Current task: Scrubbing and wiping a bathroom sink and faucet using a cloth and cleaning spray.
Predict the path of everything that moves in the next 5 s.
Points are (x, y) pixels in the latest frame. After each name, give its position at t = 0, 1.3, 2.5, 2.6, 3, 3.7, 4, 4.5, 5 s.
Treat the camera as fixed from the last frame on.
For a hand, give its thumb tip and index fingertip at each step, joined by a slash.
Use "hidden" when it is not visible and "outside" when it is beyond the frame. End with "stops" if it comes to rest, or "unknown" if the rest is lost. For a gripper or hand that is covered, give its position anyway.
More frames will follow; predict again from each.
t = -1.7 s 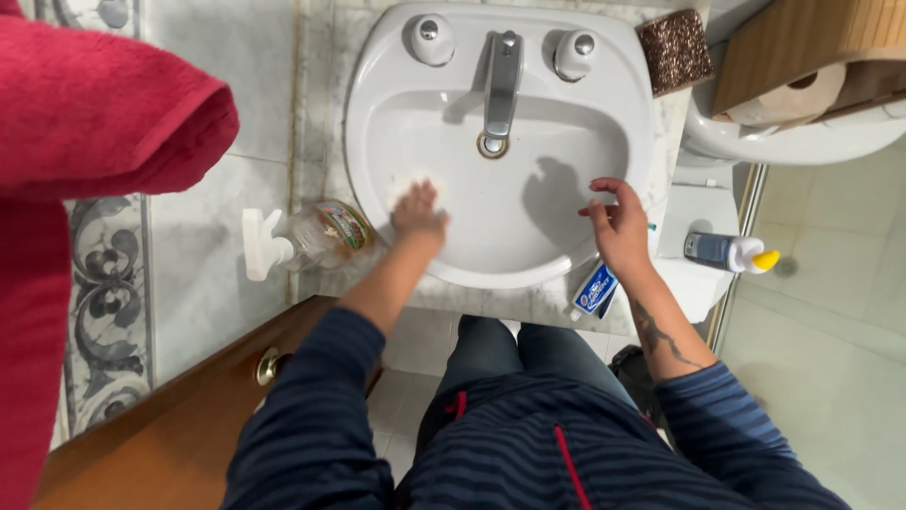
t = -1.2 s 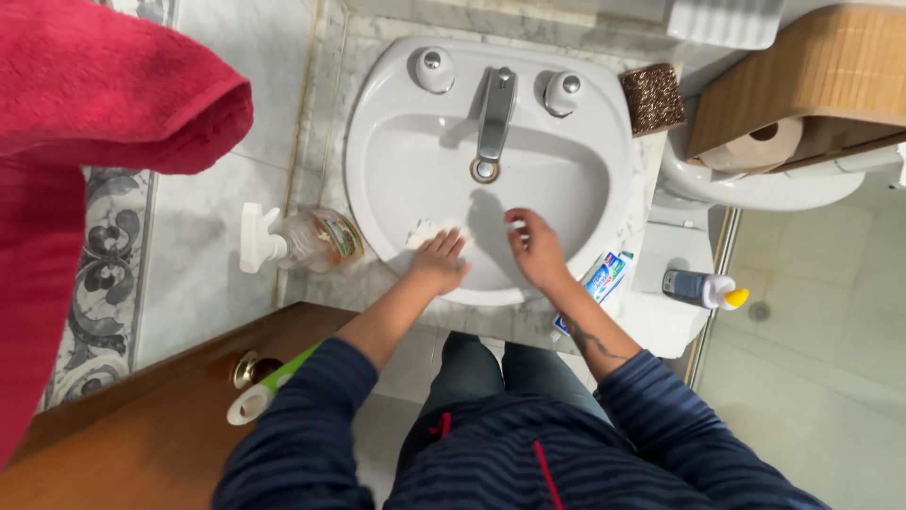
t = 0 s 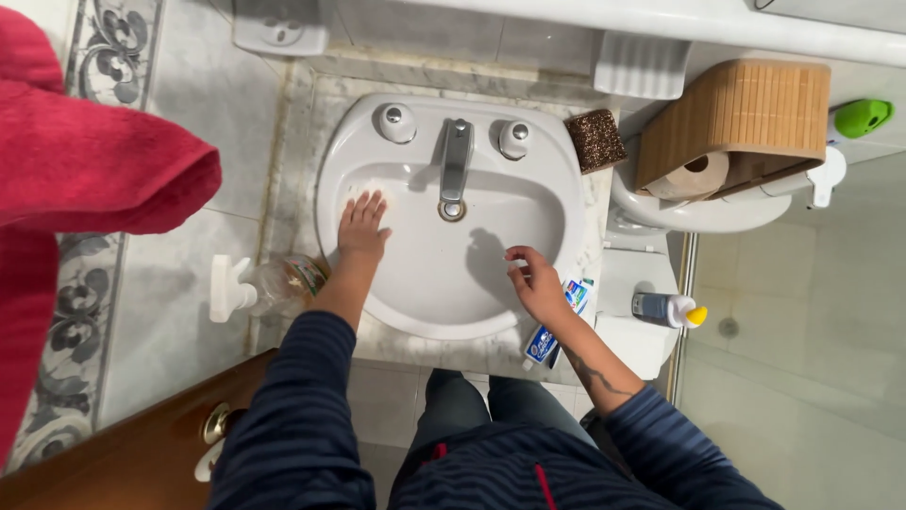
white cleaning cloth: (364, 200) (338, 136) (333, 140) (335, 136) (334, 143) (355, 201) (381, 237) (450, 291) (439, 102)
left hand: (391, 225)/(382, 202) (353, 168)/(348, 143) (358, 172)/(355, 141) (352, 169)/(352, 136) (342, 175)/(353, 143) (368, 226)/(372, 206) (385, 256)/(380, 236) (440, 279)/(454, 281) (430, 128)/(441, 96)
right hand: (512, 266)/(508, 253) (501, 253)/(495, 242) (520, 251)/(515, 236) (526, 252)/(520, 240) (518, 259)/(513, 246) (509, 256)/(504, 240) (498, 259)/(492, 247) (510, 256)/(505, 244) (505, 248)/(498, 239)

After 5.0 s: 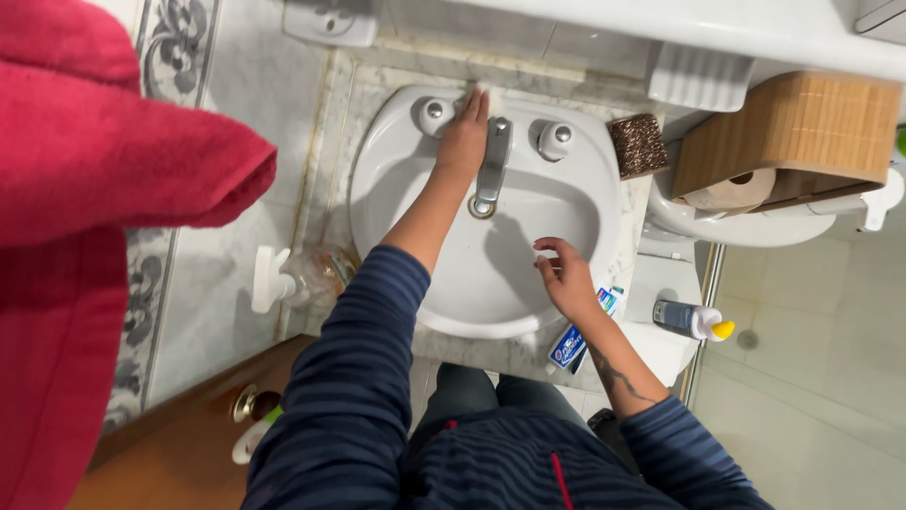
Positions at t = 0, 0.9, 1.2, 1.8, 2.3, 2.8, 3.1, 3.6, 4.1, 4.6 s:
white cleaning cloth: (481, 99) (523, 103) (551, 112) (563, 110) (548, 101) (525, 193) (546, 243) (532, 263) (638, 158) (549, 106)
left hand: (470, 125)/(484, 93) (507, 93)/(510, 95) (536, 106)/(535, 103) (550, 113)/(550, 114) (531, 106)/(531, 104) (510, 181)/(513, 167) (539, 245)/(528, 220) (517, 245)/(516, 236) (479, 264)/(482, 259) (467, 284)/(472, 281)
right hand: (543, 256)/(536, 245) (576, 248)/(570, 235) (586, 242)/(580, 230) (610, 226)/(606, 210) (590, 239)/(585, 224) (589, 242)/(584, 228) (553, 237)/(549, 238) (559, 249)/(548, 252) (636, 170)/(662, 155) (560, 109)/(551, 112)

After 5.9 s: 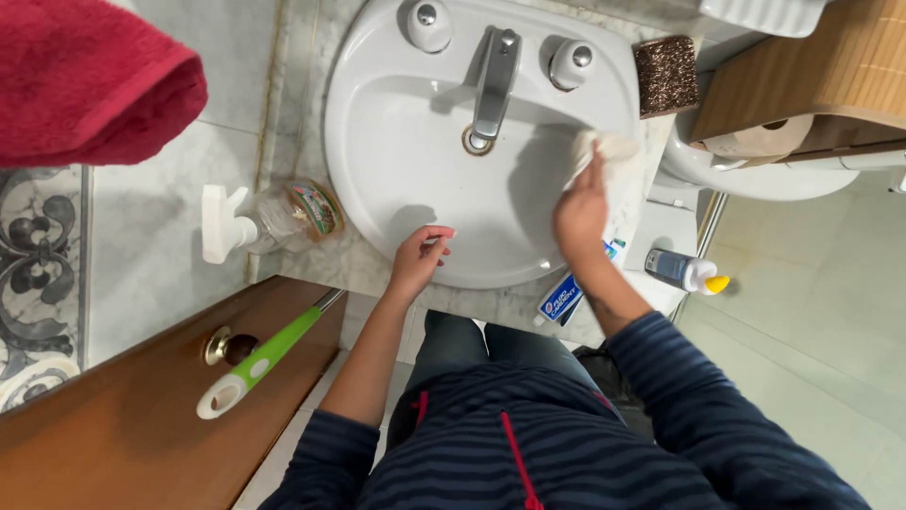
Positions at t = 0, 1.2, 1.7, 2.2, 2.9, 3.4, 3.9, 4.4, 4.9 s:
white cleaning cloth: (597, 153) (438, 197) (404, 119) (487, 168) (584, 170) (600, 175) (486, 251) (511, 243) (515, 226)
left hand: (445, 237)/(452, 232) (428, 240)/(438, 233) (406, 249)/(415, 242) (407, 249)/(416, 242) (428, 243)/(438, 237) (453, 239)/(464, 234) (457, 218)/(465, 211) (472, 244)/(469, 231) (478, 237)/(476, 214)
right hand: (579, 192)/(589, 151) (439, 218)/(439, 188) (376, 144)/(388, 109) (471, 209)/(468, 191) (561, 211)/(562, 176) (588, 221)/(583, 189) (518, 239)/(500, 248) (553, 233)/(519, 226) (565, 225)/(553, 209)

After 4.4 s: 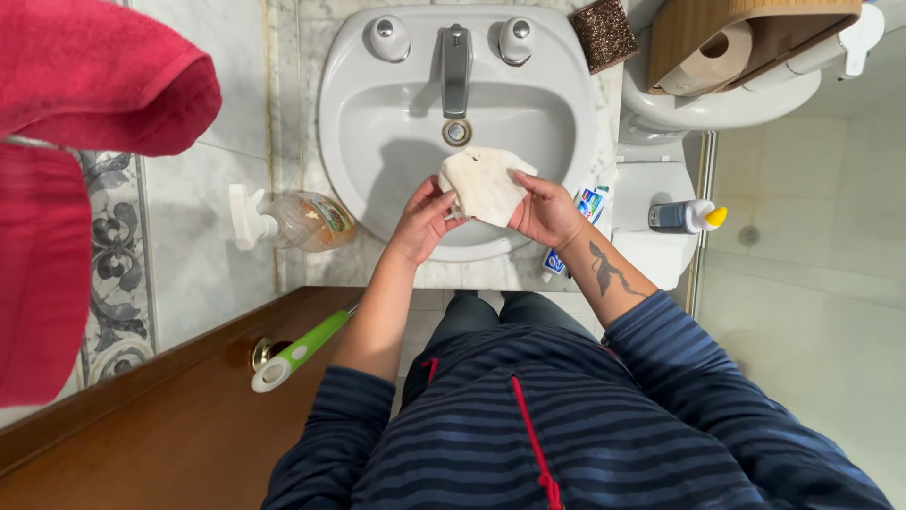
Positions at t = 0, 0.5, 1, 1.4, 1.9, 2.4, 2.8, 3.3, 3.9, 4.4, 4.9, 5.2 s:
white cleaning cloth: (486, 184) (490, 175) (478, 174) (436, 188) (416, 124) (420, 122) (425, 126) (412, 122) (432, 137) (442, 143) (452, 140) (441, 141)
left hand: (454, 194)/(449, 185) (456, 185)/(453, 170) (466, 176)/(470, 173) (430, 177)/(423, 175) (439, 132)/(441, 121) (435, 130)/(439, 127) (445, 142)/(448, 136) (439, 132)/(437, 133) (454, 144)/(456, 143) (461, 146)/(462, 143) (474, 141)/(477, 131) (457, 153)/(465, 141)
right hand: (518, 164)/(488, 167) (536, 168)/(522, 157) (480, 208)/(466, 171) (476, 240)/(464, 214) (509, 225)/(494, 217) (520, 207)/(513, 211) (518, 204)/(513, 209) (529, 205)/(525, 212) (516, 206)/(513, 212) (493, 193)/(492, 199) (497, 197)/(497, 204) (502, 197)/(502, 202)

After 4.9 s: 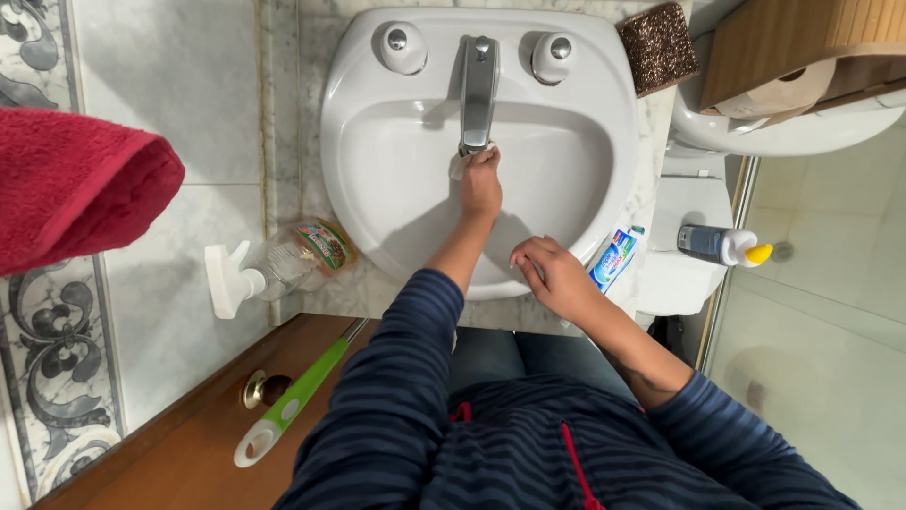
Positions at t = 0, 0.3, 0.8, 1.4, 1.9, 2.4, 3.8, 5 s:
white cleaning cloth: (469, 162) (456, 162) (468, 162) (473, 190) (472, 213) (443, 230) (431, 197) hidden
clear spray bottle with white trigger: (285, 264) (285, 264) (285, 264) (285, 264) (288, 259) (466, 245) (586, 274) (282, 251)
left hand: (493, 164)/(497, 153) (473, 176)/(483, 164) (487, 167)/(495, 155) (494, 200)/(499, 198) (467, 229)/(476, 206) (445, 236)/(445, 236) (426, 214)/(432, 192) (446, 211)/(452, 188)
right hand: (516, 258)/(515, 264) (523, 258)/(522, 262) (515, 257)/(515, 262) (427, 269)/(430, 226) (261, 287)/(256, 239) (418, 236)/(435, 176) (523, 224)/(537, 234) (232, 298)/(229, 267)

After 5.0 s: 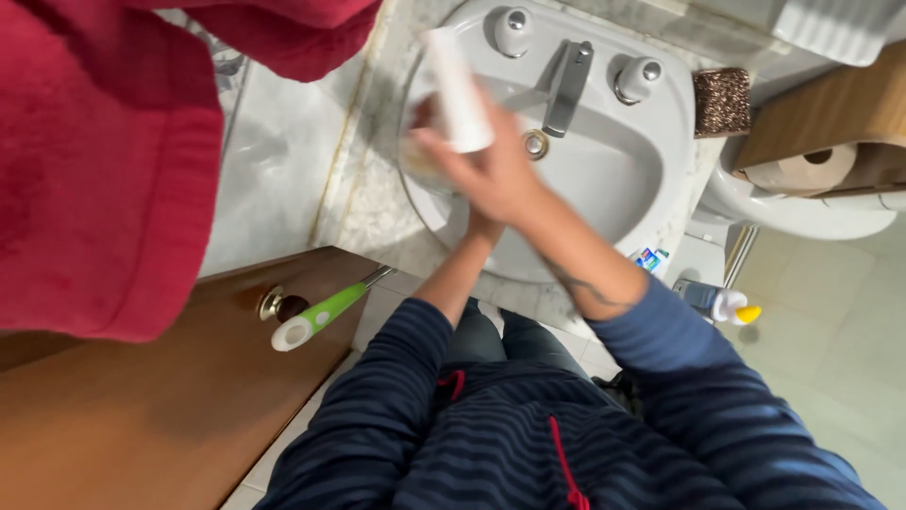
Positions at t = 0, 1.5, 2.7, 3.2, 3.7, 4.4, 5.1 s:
white cleaning cloth: hidden (515, 135) (520, 133) (513, 132) (518, 117) (528, 121) (533, 147)
clear spray bottle with white trigger: (443, 125) (392, 177) (356, 174) (354, 163) (357, 171) stops
left hand: (501, 188)/(513, 168) (511, 139)/(514, 122) (522, 148)/(527, 129) (518, 147)/(522, 131) (526, 131)/(531, 113) (539, 127)/(543, 123) (533, 151)/(533, 153)
right hand: (419, 135)/(421, 110) (368, 190)/(380, 134) (320, 177)/(347, 116) (328, 175)/(327, 108) (540, 168)/(559, 133) (611, 213)/(626, 190) (616, 227)/(630, 203)

